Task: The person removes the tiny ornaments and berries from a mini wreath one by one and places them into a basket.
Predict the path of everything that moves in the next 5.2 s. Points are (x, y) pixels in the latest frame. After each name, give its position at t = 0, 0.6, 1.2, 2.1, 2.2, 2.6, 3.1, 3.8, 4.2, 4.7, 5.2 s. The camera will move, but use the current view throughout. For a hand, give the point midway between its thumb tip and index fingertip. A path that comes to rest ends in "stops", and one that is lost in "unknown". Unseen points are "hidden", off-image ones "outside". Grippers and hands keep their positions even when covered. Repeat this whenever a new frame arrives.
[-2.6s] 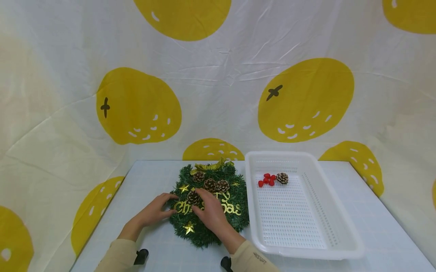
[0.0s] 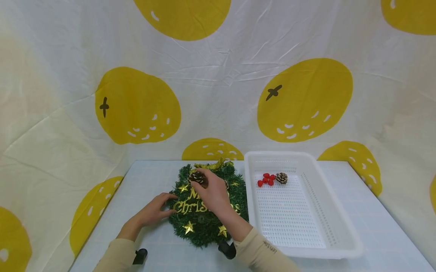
brown pine cone with white tips: (198, 178) (206, 171) (221, 160) (241, 155) (242, 155) (247, 154) (253, 154) (257, 159) (260, 161) (260, 165) (261, 167)
right hand: (191, 177) (199, 170) (216, 159) (237, 153) (238, 153) (243, 153) (250, 152) (254, 158) (257, 162) (258, 166) (258, 168)

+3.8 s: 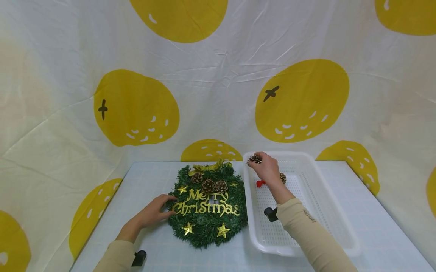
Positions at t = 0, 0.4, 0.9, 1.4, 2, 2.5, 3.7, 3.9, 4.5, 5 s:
brown pine cone with white tips: (255, 159) (258, 162) (259, 165) (259, 168) (259, 170) (259, 171) (256, 176) stops
right hand: (252, 159) (255, 162) (256, 166) (257, 168) (257, 172) (257, 173) (250, 163) (246, 162) (230, 163) (219, 166)

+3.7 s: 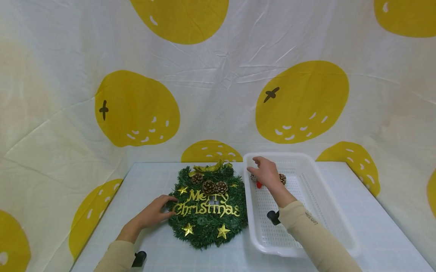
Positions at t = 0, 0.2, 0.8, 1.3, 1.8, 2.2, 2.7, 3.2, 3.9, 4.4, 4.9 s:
right hand: (250, 164) (247, 163) (231, 163) (219, 166) (207, 174) (202, 181) (200, 188) (204, 192) stops

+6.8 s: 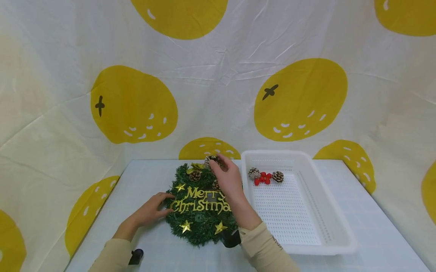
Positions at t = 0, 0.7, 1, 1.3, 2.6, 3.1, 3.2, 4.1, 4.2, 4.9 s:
brown pine cone with white tips: (213, 162) (223, 154) (233, 148) (241, 147) (264, 160) (264, 163) (264, 164) hidden hidden (268, 169)
right hand: (212, 157) (220, 150) (230, 145) (238, 144) (262, 159) (263, 163) (262, 163) (259, 156) (256, 155) (230, 148)

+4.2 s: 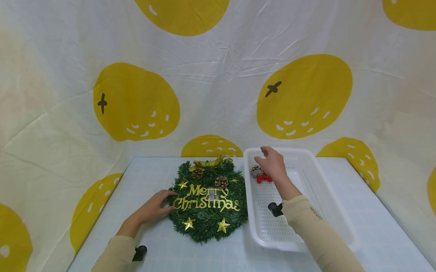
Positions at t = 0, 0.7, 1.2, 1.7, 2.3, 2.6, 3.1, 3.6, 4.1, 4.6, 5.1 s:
brown pine cone with white tips: (197, 173) (197, 173) (197, 173) (197, 173) (196, 174) (196, 174) (196, 175) (196, 174) (196, 173) (195, 171) (195, 162)
right hand: (259, 153) (232, 146) (208, 151) (196, 159) (191, 171) (192, 172) (193, 174) (193, 175) (194, 174) (191, 172) (191, 160)

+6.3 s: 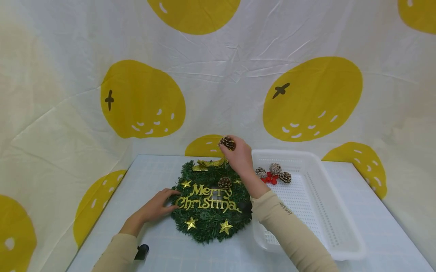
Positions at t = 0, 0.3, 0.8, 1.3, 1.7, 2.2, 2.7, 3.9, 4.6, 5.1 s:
brown pine cone with white tips: (228, 144) (236, 142) (248, 142) (264, 147) (269, 153) (268, 157) (265, 162) (267, 164) (265, 196) (265, 196)
right hand: (223, 141) (231, 139) (245, 140) (261, 145) (267, 151) (266, 157) (263, 162) (264, 158) (260, 156) (253, 159)

